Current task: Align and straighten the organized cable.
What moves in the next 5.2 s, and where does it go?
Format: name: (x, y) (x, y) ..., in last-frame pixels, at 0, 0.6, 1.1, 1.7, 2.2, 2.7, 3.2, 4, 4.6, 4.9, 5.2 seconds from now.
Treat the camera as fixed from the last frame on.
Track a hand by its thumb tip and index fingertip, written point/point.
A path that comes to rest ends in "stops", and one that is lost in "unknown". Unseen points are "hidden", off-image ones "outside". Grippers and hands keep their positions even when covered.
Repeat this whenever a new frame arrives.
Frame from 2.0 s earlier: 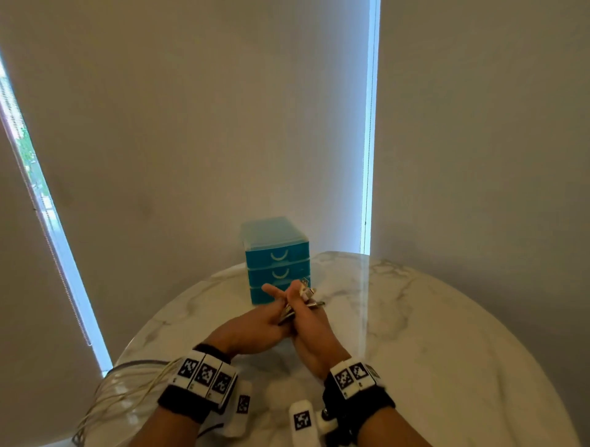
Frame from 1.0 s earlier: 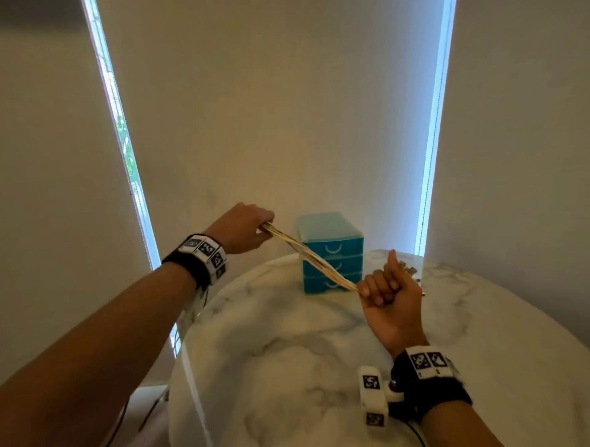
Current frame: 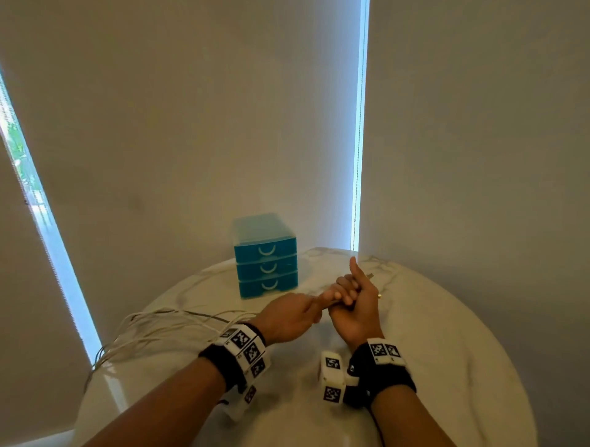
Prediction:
bundle of white and black cables: (194, 324) (201, 326) (306, 323) (302, 328) (302, 319) (208, 321) (223, 307) (217, 304) (181, 326) (289, 307) (286, 309)
left hand: (330, 292)/(318, 324) (332, 287)/(329, 277) (349, 276)/(354, 272) (349, 273)/(361, 271) (351, 257)/(352, 258) (346, 286)/(336, 316) (330, 294)/(324, 288) (308, 291)/(299, 297) (298, 303)/(303, 307) (274, 295)/(259, 316) (261, 297)/(247, 315)
right hand: (351, 261)/(356, 288) (367, 264)/(346, 285) (382, 264)/(341, 286) (368, 268)/(338, 287) (349, 267)/(335, 278) (365, 275)/(352, 294) (351, 280)/(355, 292) (325, 253)/(309, 255) (288, 259)/(295, 299) (306, 289)/(337, 310) (315, 293)/(326, 302)

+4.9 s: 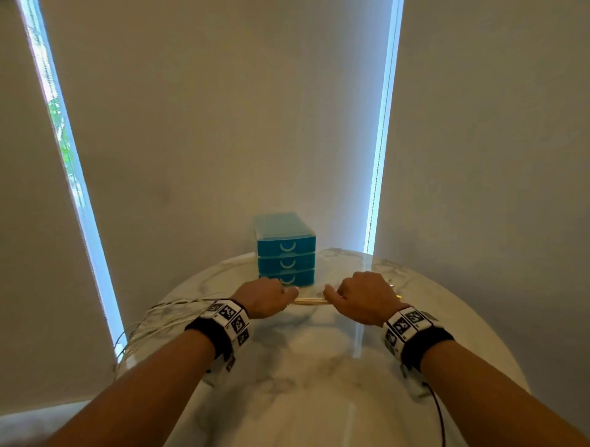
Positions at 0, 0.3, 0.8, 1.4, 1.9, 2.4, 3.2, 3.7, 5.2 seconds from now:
bundle of white and black cables: (309, 300) (305, 303) (307, 332) (195, 316) (278, 288) (269, 318) (253, 312) (250, 297) (228, 285)
left hand: (295, 289)/(280, 307) (283, 289)/(269, 305) (289, 315)/(277, 320) (284, 293)/(277, 309) (258, 280)/(240, 310) (241, 293)/(224, 299) (252, 290)/(228, 299) (236, 281)/(218, 312) (218, 272)/(203, 304)
right hand: (326, 285)/(354, 307) (334, 290)/(343, 300) (330, 313)/(334, 308) (281, 274)/(289, 314) (309, 267)/(330, 283) (307, 299)/(328, 308) (235, 329)/(245, 307) (269, 282)/(288, 307) (243, 274)/(254, 296)

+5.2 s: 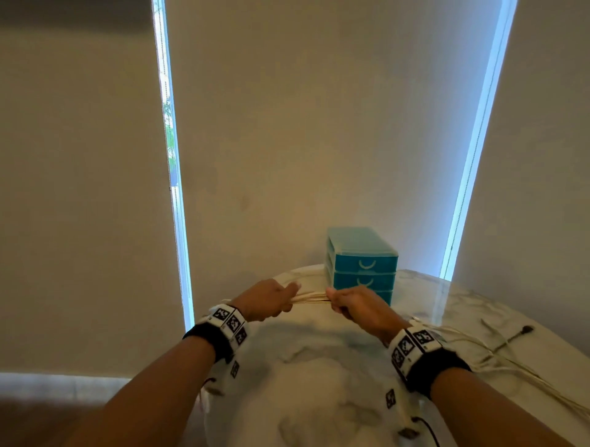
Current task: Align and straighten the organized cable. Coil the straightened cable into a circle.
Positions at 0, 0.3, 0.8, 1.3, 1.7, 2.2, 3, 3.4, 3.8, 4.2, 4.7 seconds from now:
bundle of white and black cables: (312, 297) (311, 283) (294, 306) (329, 333) (332, 314) (346, 290) (391, 284) (371, 258) (364, 258) (404, 289) (404, 280)
left hand: (301, 282)/(285, 312) (276, 281)/(253, 310) (236, 284)/(235, 298) (342, 290)/(336, 305) (330, 300)/(320, 315) (270, 263)/(271, 261) (388, 260)/(364, 291) (345, 216)/(329, 240) (320, 223)/(320, 245) (372, 296)/(365, 318) (414, 236)/(414, 249)
right hand: (328, 288)/(339, 312) (358, 265)/(362, 290) (348, 298)/(355, 323) (339, 326)/(355, 342) (334, 306)/(346, 327) (412, 315)/(428, 326) (390, 292)/(402, 297) (391, 305)/(407, 314) (409, 286)/(429, 318) (473, 291)/(438, 281) (462, 282)/(434, 290)

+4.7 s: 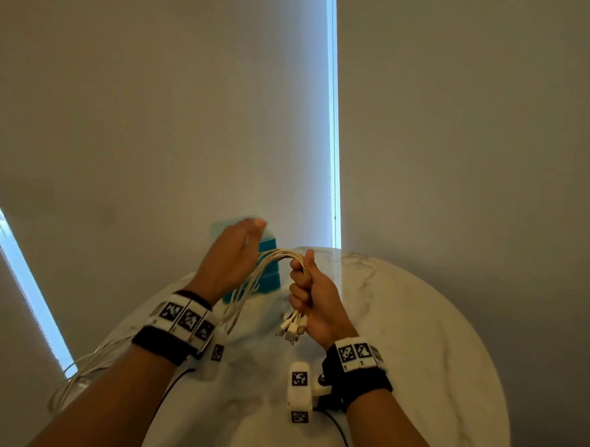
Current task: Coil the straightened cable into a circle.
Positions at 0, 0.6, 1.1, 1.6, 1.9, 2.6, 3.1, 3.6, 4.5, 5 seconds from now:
bundle of white and black cables: (263, 264) (290, 254) (305, 282) (288, 286) (286, 287) (147, 362) (311, 277) (321, 283) (323, 285) (254, 338)
left hand: (259, 220)/(268, 232) (279, 232)/(278, 269) (305, 251)/(299, 278) (322, 266)/(282, 291) (298, 259)/(296, 277) (317, 256)/(309, 271) (320, 250)/(305, 265) (299, 334)/(284, 340) (265, 309)/(246, 334) (270, 279)/(239, 303)
right hand: (312, 252)/(291, 266) (314, 245)/(296, 265) (258, 310)/(266, 311) (261, 296)/(261, 303) (267, 300)/(271, 315) (261, 286)/(264, 272) (288, 285)/(283, 299) (300, 274)/(304, 298) (304, 270)/(306, 298) (244, 284)/(234, 335)

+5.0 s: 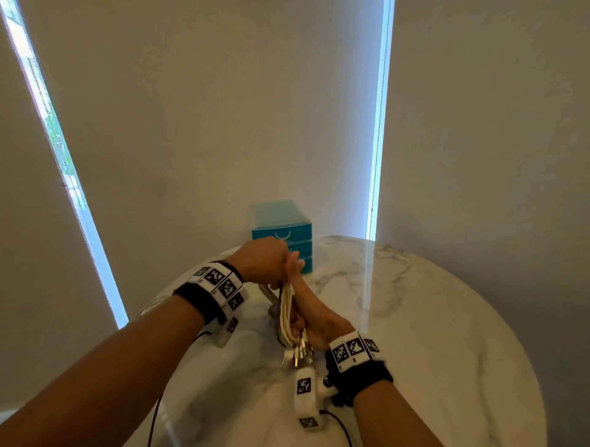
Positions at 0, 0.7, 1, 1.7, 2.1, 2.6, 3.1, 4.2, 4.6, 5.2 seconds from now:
bundle of white and black cables: (287, 313) (292, 301) (290, 296) (298, 280) (300, 272) (305, 272) (305, 271) (329, 287) (334, 286) (349, 275)
left hand: (305, 261)/(275, 279) (285, 281)/(294, 256) (280, 292)/(286, 286) (299, 260)/(301, 261) (304, 259)/(303, 256) (318, 263)/(320, 253) (310, 257)/(316, 252) (309, 321)/(299, 319) (286, 262)/(270, 301) (306, 302)/(290, 295)
right hand: (283, 261)/(269, 307) (284, 321)/(283, 323) (282, 319)/(281, 322) (274, 291)/(274, 287) (260, 283)/(273, 273) (272, 275)/(276, 281) (271, 286)/(275, 293) (324, 260)/(315, 279) (325, 258)/(327, 282) (326, 262)/(321, 292)

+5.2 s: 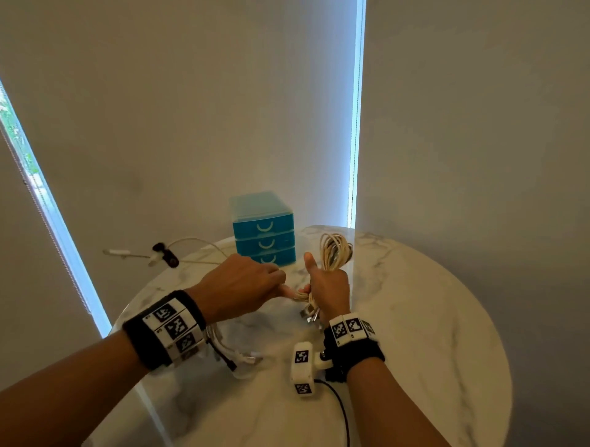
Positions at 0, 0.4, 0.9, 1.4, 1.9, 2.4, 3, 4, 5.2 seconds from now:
bundle of white and black cables: (332, 263) (283, 306) (267, 303) (254, 302) (268, 286) (276, 275) (284, 268) (287, 272) (283, 290)
left hand: (290, 291)/(274, 285) (295, 278)/(287, 270) (285, 254)/(266, 268) (294, 274)/(273, 276) (266, 275)/(291, 258) (275, 264)/(281, 262) (287, 256)/(291, 254) (288, 265)/(302, 258) (286, 251)/(293, 249)
right hand: (309, 251)/(305, 280) (263, 280)/(264, 310) (285, 258)/(240, 299) (245, 328)/(249, 329) (271, 309)/(261, 313) (260, 299)/(258, 297) (262, 275)/(264, 271) (263, 280)/(270, 279) (242, 279)/(254, 268)

